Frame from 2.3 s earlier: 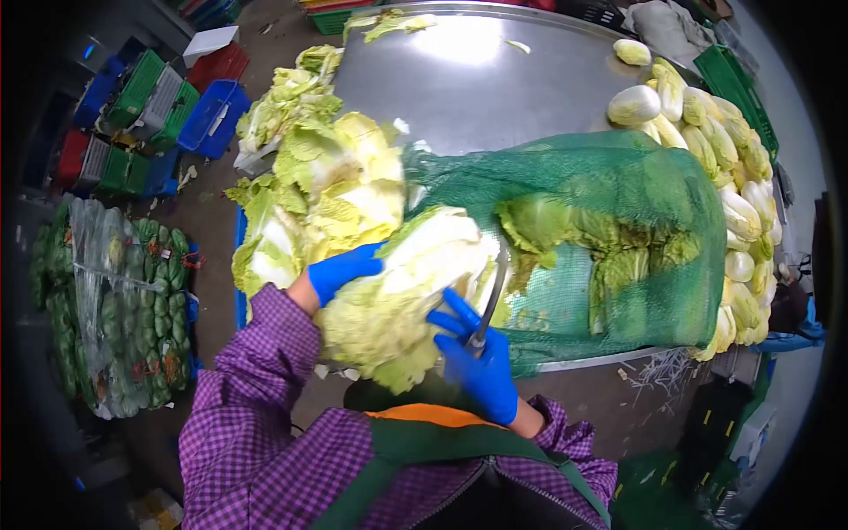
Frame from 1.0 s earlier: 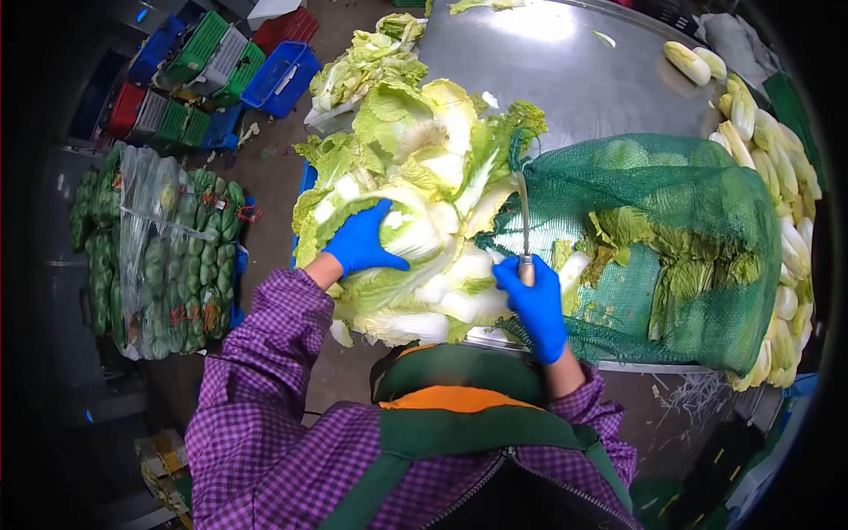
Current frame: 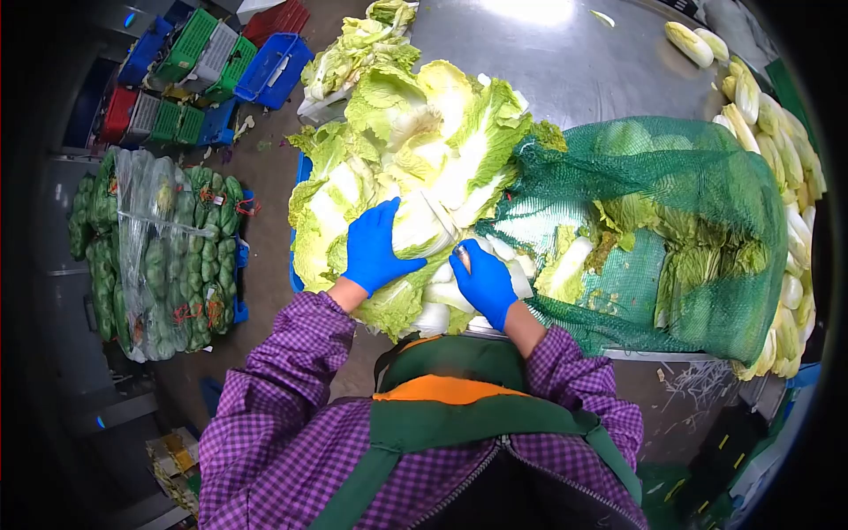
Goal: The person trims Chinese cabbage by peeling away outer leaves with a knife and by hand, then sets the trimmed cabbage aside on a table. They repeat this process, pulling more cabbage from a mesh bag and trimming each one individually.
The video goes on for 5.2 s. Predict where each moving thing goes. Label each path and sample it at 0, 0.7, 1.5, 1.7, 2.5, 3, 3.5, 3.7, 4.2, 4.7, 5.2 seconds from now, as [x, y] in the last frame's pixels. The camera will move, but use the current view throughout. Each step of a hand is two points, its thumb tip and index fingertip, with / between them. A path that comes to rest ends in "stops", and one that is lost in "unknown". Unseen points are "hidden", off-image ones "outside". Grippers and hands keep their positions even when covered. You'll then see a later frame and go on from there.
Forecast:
curved knife: [444, 228] [442, 216] [438, 183] [395, 167] [384, 171] [326, 196] [455, 114] [365, 185] [445, 163] [392, 183] [456, 160]
Chinese cabbage: [413, 228] [418, 232] [415, 227] [418, 227] [406, 218] [388, 230] [323, 223] [356, 195] [385, 199] [386, 199] [340, 172]
left hand: [422, 261]/[398, 199] [421, 253]/[400, 194] [368, 231]/[353, 190] [377, 245]/[358, 191] [324, 192]/[322, 186] [366, 255]/[323, 209] [254, 263]/[238, 229] [307, 259]/[272, 223] [336, 241]/[348, 218] [347, 241]/[344, 207] [284, 209]/[313, 178]
right hand: [452, 258]/[459, 250] [450, 238]/[457, 237] [420, 228]/[428, 200] [393, 220]/[401, 179] [369, 215]/[390, 184] [339, 211]/[347, 193] [428, 154]/[460, 132] [349, 222]/[354, 214] [419, 207]/[433, 175] [375, 227]/[383, 214] [430, 199]/[441, 195]

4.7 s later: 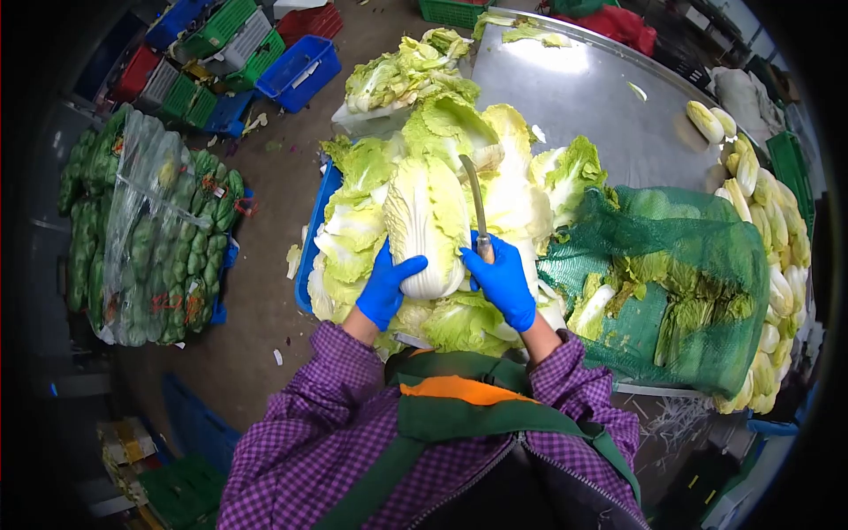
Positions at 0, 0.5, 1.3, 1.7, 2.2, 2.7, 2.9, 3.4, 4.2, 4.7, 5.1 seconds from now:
curved knife: [480, 212] [534, 203] [578, 217] [579, 214] [681, 227] [788, 225] [737, 242] [678, 320] [505, 280] [492, 261] [492, 245]
Chinese cabbage: [427, 225] [385, 190] [425, 212] [478, 201] [546, 169] [752, 203] [702, 155] stops
Chinese cabbage: hidden hidden hidden hidden hidden hidden [632, 249] [608, 313] [457, 256] stops
left hand: [425, 260]/[415, 225] [358, 213]/[398, 188] [402, 222]/[463, 199] [490, 220]/[501, 214] [608, 172]/[618, 181] [648, 249]/[631, 225] [663, 228]/[635, 205] [626, 274]/[627, 292] [468, 288]/[451, 218] [469, 281]/[459, 217] [464, 281]/[445, 217]
right hand: [460, 251]/[460, 240] [506, 234]/[511, 232] [555, 245]/[561, 248] [553, 254]/[566, 239] [680, 240]/[662, 215] [776, 212]/[778, 210] [727, 244]/[722, 241] [654, 324]/[663, 307] [505, 299]/[510, 283] [504, 286]/[505, 278] [501, 266]/[502, 259]

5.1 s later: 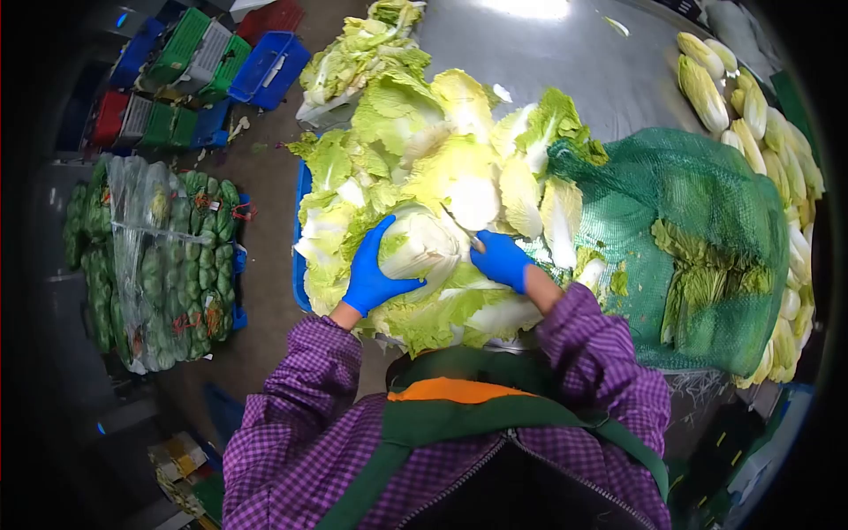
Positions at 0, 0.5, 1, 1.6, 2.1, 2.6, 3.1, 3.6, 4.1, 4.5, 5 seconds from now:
curved knife: [461, 229] [504, 237] [493, 252] [498, 189] [465, 198] [492, 204] [515, 249] [521, 190] [528, 199] [538, 194] [486, 224]
Chinese cabbage: [420, 246] [444, 244] [440, 250] [431, 235] [428, 240] [440, 235] [423, 241] [425, 252] [377, 227] [400, 215] [426, 235]
left hand: [422, 281]/[392, 217] [441, 277]/[432, 230] [291, 152]/[240, 134] [389, 220]/[381, 195] [432, 270]/[374, 231] [416, 247]/[412, 217] [421, 256]/[402, 221] [424, 288]/[386, 226] [361, 236]/[349, 209] [386, 240]/[339, 205] [394, 282]/[410, 234]
right hand: [473, 251]/[475, 242] [495, 272]/[497, 265] [487, 281]/[488, 281] [492, 218]/[499, 204] [461, 221]/[462, 224] [469, 254]/[486, 242] [492, 299]/[508, 277] [509, 232]/[514, 224] [489, 239]/[512, 211] [503, 240]/[514, 215] [446, 285]/[461, 264]

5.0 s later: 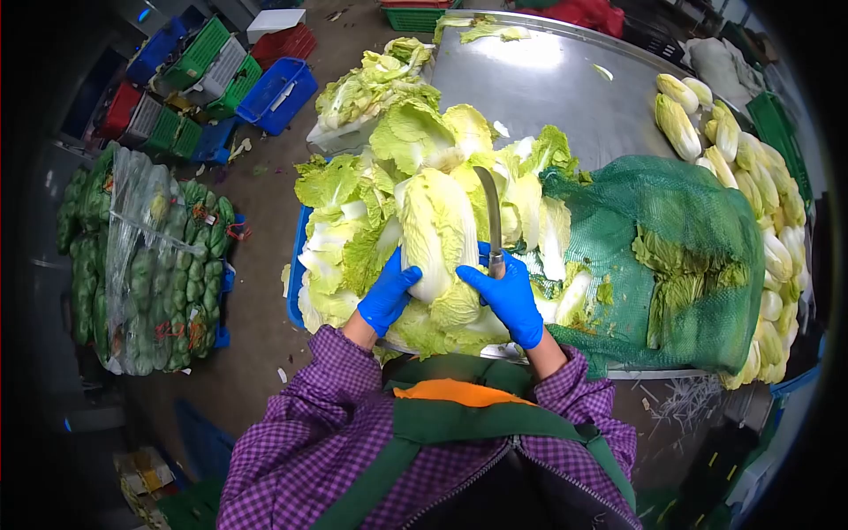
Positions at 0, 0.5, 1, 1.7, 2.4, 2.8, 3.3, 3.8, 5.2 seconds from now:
curved knife: [494, 221] [521, 209] [504, 212] [558, 183] [554, 228] [609, 222] [625, 221] [646, 251] [715, 298]
Chinese cabbage: [439, 236] [422, 233] [441, 250] [442, 263] [459, 221] [512, 234] [528, 246] [563, 139] [678, 113]
left hand: [415, 266]/[425, 233] [370, 238]/[412, 221] [412, 266]/[439, 244] [398, 264]/[441, 250] [462, 244]/[468, 226] [540, 254]/[531, 224] [575, 260]/[561, 236] [633, 139]/[627, 147] [689, 287]/[691, 240]
right hand: [459, 272]/[471, 259] [486, 253]/[506, 230] [475, 261]/[478, 253] [515, 216]/[517, 203] [503, 278]/[515, 255] [578, 253]/[580, 252] [611, 252]/[610, 248] [631, 274]/[627, 275] [697, 296]/[710, 292]

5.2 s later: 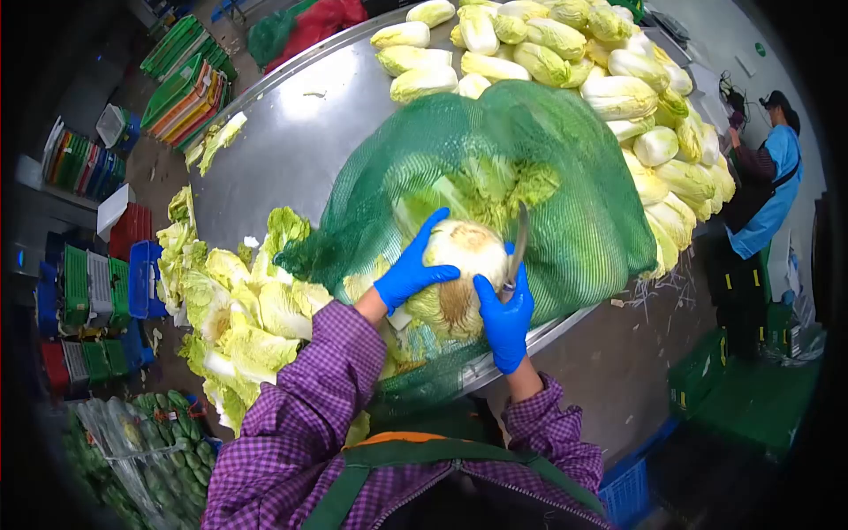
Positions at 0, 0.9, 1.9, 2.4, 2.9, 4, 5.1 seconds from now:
curved knife: [517, 252] [270, 401] [280, 372] [237, 383] [241, 356] [260, 329] [270, 390]
Chinese cabbage: [458, 272] [249, 403] [256, 395] [246, 407] [241, 405] [255, 378] [251, 389]
left hand: [460, 276]/[445, 210] [262, 429]/[220, 387] [268, 409]/[232, 374] [262, 432]/[220, 392] [228, 412]/[211, 391] [256, 405]/[246, 385] [266, 412]/[229, 373]
right hand: [477, 279]/[508, 248] [292, 421]/[283, 405] [301, 388]/[307, 382] [229, 382]/[247, 387] [244, 383]/[267, 372] [268, 367]/[271, 334] [283, 408]/[284, 399]

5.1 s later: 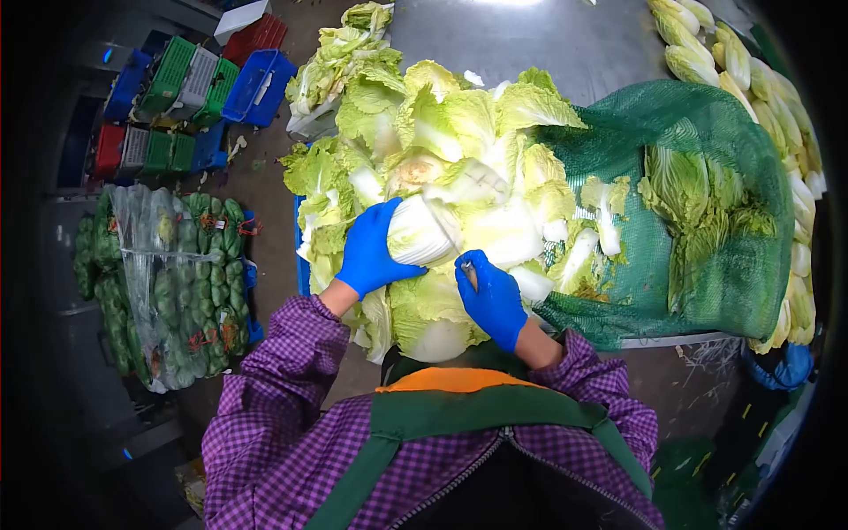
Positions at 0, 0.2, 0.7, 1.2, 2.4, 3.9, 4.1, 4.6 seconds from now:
curved knife: [453, 245] [447, 237] [450, 224] [457, 208] [468, 154] [420, 174] [397, 175] [361, 141]
Chinese cabbage: [419, 232] [421, 230] [424, 229] [429, 218] [422, 242] [349, 248] [285, 225] [273, 197]
left hand: [421, 268]/[399, 199] [421, 267]/[401, 199] [424, 262]/[403, 197] [430, 250]/[404, 188] [410, 259]/[387, 206] [353, 281]/[337, 213] [289, 261]/[264, 185] [245, 219]/[231, 169]
right hand: [458, 275]/[465, 264] [460, 274]/[465, 263] [467, 264]/[472, 258] [473, 239]/[478, 232] [454, 192]/[461, 188] [399, 234]/[409, 209] [382, 222]/[389, 201] [337, 207]/[358, 140]

